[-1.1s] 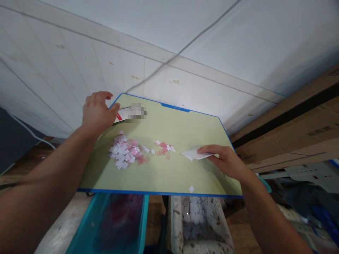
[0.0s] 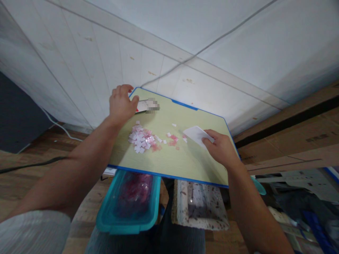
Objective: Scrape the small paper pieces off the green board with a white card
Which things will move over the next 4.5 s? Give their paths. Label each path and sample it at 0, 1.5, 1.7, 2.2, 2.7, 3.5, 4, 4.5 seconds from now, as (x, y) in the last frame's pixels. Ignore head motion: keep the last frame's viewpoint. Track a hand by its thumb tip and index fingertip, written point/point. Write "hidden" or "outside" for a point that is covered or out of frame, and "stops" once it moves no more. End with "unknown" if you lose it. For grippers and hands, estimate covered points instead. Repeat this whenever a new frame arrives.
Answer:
white card: (197, 135) (183, 126) (200, 141) (186, 146) (167, 137) (211, 154) (194, 138) (194, 138)
left hand: (136, 98)/(133, 90) (139, 110)/(138, 105) (122, 132)/(124, 124) (119, 136)/(123, 128) stops
right hand: (205, 139)/(200, 135) (193, 128)/(186, 126) (210, 146)/(202, 142) (194, 146)/(188, 140) (173, 135)/(171, 133) (220, 156)/(215, 152) (200, 138)/(198, 137) (201, 138)/(198, 135)

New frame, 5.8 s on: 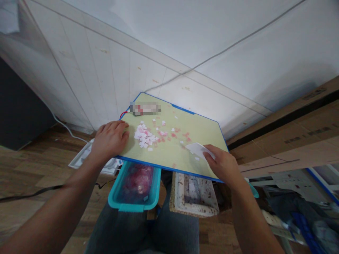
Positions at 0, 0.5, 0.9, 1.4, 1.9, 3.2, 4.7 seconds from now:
white card: (199, 150) (188, 137) (189, 143) (201, 136) (197, 151) (199, 171) (190, 122)
right hand: (207, 155)/(203, 151) (198, 138)/(194, 135) (198, 146)/(195, 142) (208, 138)/(206, 134) (208, 155)/(203, 152) (213, 176)/(205, 173) (197, 121)/(195, 119)

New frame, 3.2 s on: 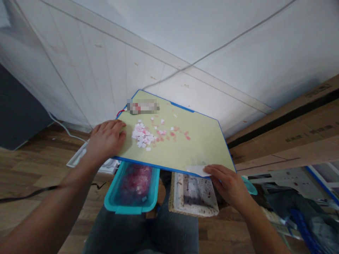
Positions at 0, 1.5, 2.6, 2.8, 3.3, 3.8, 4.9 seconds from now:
white card: (198, 171) (189, 120) (214, 172) (215, 172) (167, 148) (156, 128) (189, 131)
pile of small white and pink paper pieces: (145, 135) (145, 135) (145, 135) (145, 135) (144, 135) (141, 126) (151, 130)
right hand: (213, 176)/(204, 173) (197, 119)/(195, 117) (223, 171)/(217, 170) (224, 174)/(220, 174) (177, 148)/(171, 146) (161, 127)/(158, 126) (192, 131)/(192, 128)

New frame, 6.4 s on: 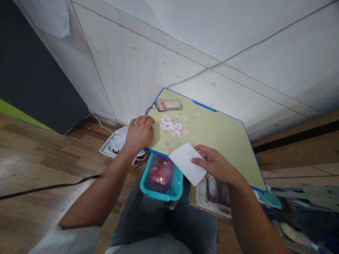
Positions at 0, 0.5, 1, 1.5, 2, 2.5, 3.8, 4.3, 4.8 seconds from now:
white card: (188, 163) (203, 151) (208, 162) (209, 163) (208, 163) stops
left hand: (152, 127)/(155, 122) (164, 164)/(163, 165) (164, 171)/(158, 174) (165, 173)/(162, 174) (170, 169)/(170, 168) (159, 170)/(156, 172) (163, 173)/(158, 175) (158, 169)/(155, 171) (160, 173)/(159, 172)
right hand: (195, 159)/(191, 153) (209, 153)/(213, 148) (215, 162)/(216, 154) (216, 163)/(217, 155) (215, 163)/(216, 154) stops

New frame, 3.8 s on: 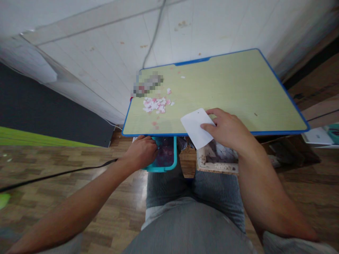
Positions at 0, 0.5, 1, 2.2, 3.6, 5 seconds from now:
white card: (198, 128) (198, 128) (198, 128) (198, 129) (176, 102) (208, 95)
pile of small white and pink paper pieces: (156, 104) (156, 104) (156, 104) (156, 104) (164, 92) (160, 92)
left hand: (158, 151)/(154, 154) (156, 149)/(156, 151) (157, 151)/(158, 151) (157, 148)/(161, 148) (166, 98)/(168, 95) (140, 101)/(141, 98)
right hand: (204, 125)/(206, 114) (205, 125)/(206, 115) (204, 125)/(206, 115) (204, 125)/(205, 115) (176, 98)/(177, 95) (213, 90)/(212, 85)

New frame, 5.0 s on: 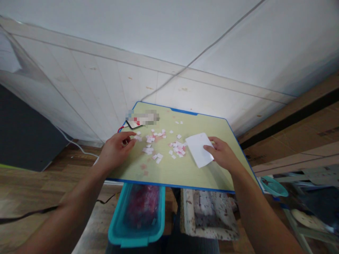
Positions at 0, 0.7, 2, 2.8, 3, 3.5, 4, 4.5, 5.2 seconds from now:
white card: (200, 149) (199, 124) (170, 130) (182, 161) (197, 155) (193, 154) (168, 156) (163, 164) (158, 150)
pile of small white and pink paper pieces: (165, 145) (165, 145) (162, 145) (156, 144) (156, 144) (156, 144) (148, 143) (149, 145) (142, 140)
left hand: (136, 140)/(137, 135) (133, 144)/(135, 143) (127, 140)/(128, 139) (124, 142)/(125, 140) (124, 150)/(124, 145) (124, 151)/(126, 147) (124, 151)/(126, 147) stops
right hand: (205, 148)/(203, 141) (203, 123)/(202, 119) (172, 127)/(170, 124) (187, 158)/(183, 154) (198, 151)/(196, 147) (197, 151)/(193, 146) (172, 152)/(169, 148) (167, 159)/(164, 155) (161, 147)/(159, 143)

